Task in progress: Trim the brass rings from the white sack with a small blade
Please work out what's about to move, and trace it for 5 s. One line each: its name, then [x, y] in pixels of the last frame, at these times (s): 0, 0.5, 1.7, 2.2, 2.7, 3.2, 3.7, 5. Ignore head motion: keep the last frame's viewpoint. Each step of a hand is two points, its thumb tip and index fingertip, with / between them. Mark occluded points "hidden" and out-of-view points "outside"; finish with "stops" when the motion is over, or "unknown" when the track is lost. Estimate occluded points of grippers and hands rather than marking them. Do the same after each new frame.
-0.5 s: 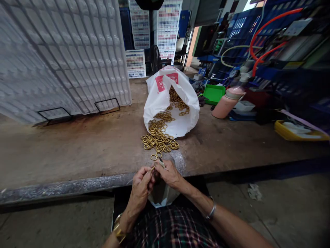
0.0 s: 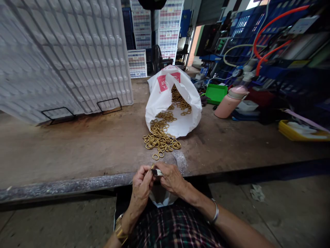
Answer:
small blade with white-wrapped handle: [157, 172] [157, 171] hidden hidden [159, 161] [159, 160] [160, 162] [155, 165]
brass ring: [156, 157] [156, 157] hidden hidden hidden [151, 165] [152, 166] [151, 169]

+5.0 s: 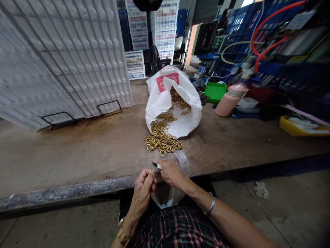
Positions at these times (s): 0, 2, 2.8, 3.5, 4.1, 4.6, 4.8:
small blade with white-wrapped handle: [157, 166] [161, 157] [160, 159] [158, 162] [156, 164] [156, 167] [169, 154]
brass ring: hidden hidden [153, 163] [152, 164] [151, 165] [151, 166] [156, 171]
left hand: [153, 173]/[153, 179] [154, 160]/[153, 163] [154, 162]/[155, 166] [152, 163]/[152, 167] [152, 163]/[152, 169] [152, 168]/[153, 175] [154, 172]/[154, 180]
right hand: [162, 170]/[159, 167] [156, 157]/[159, 163] [155, 159]/[158, 165] [158, 163]/[156, 166] [161, 168]/[156, 165] [162, 170]/[158, 166] [171, 158]/[167, 155]

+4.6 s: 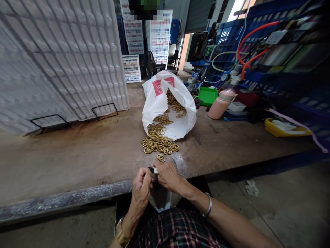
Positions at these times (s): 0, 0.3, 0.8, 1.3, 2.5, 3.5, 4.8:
small blade with white-wrapped handle: [154, 170] [166, 157] [162, 157] [165, 157] [160, 161] [156, 165] [163, 162]
brass ring: [150, 169] [154, 174] hidden hidden hidden hidden hidden
brass ring: [162, 159] [162, 159] [160, 160] [158, 165] [153, 168] [152, 170] hidden
brass ring: [159, 157] [159, 157] [159, 157] [159, 157] [159, 157] [159, 157] [153, 166]
handful of brass rings: hidden hidden [145, 182] hidden hidden hidden [144, 173]
left hand: [151, 171]/[151, 178] [153, 175]/[153, 183] [146, 168]/[148, 171] unknown
right hand: [160, 173]/[155, 169] [168, 160]/[165, 158] [166, 160]/[164, 158] [159, 162]/[160, 166] [154, 162]/[157, 169] [164, 169]/[159, 164] [157, 162]/[157, 164]

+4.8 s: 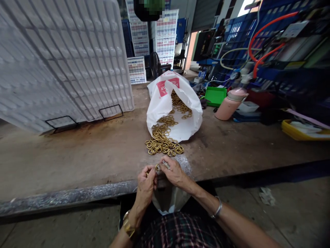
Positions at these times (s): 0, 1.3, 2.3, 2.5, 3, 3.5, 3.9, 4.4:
small blade with white-wrapped handle: [166, 164] [164, 164] [159, 162] [154, 156] [157, 154] [169, 157] [170, 158] [168, 160]
handful of brass rings: [147, 175] hidden [153, 190] [146, 187] [146, 182] [150, 175] [154, 176] hidden
left hand: [156, 167]/[156, 170] [156, 170]/[157, 174] [154, 174]/[154, 181] [146, 172]/[148, 177] [148, 170]/[148, 173] [156, 170]/[158, 165] [159, 171]/[163, 168] [160, 168]/[161, 173]
right hand: [160, 164]/[161, 166] [158, 163]/[159, 170] [163, 166]/[160, 163] [159, 160]/[155, 154] [158, 157]/[155, 156] [162, 162]/[164, 165] [162, 164]/[165, 168] [159, 163]/[162, 169]

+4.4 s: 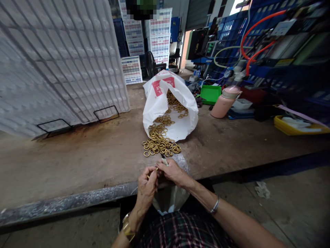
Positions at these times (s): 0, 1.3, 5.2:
small blade with white-wrapped handle: [165, 161] [158, 173] hidden
right hand: [157, 164]/[159, 170] [163, 175]/[158, 172] unknown

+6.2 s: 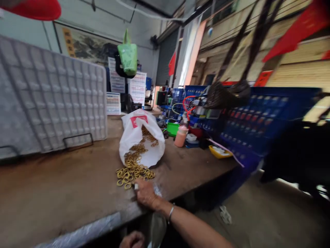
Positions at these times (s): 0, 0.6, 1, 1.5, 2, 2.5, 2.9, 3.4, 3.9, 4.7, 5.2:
small blade with white-wrapped handle: [136, 187] [150, 179] [150, 183] [145, 186] [143, 185] [139, 196] [139, 192] [128, 186] [134, 189] [138, 188] [133, 196]
brass ring: hidden [141, 182] [142, 187] [139, 190] [138, 192] [135, 193] [137, 192] [128, 203] [123, 210] hidden hidden
right hand: [138, 191]/[135, 188] [144, 180]/[144, 186] [144, 184]/[144, 190] [140, 186]/[142, 192] [138, 186]/[141, 195] [144, 197]/[140, 196] [144, 194]/[141, 192] [132, 188]/[131, 183] [135, 190]/[132, 188] [132, 187]/[135, 195] [136, 198]/[132, 199]

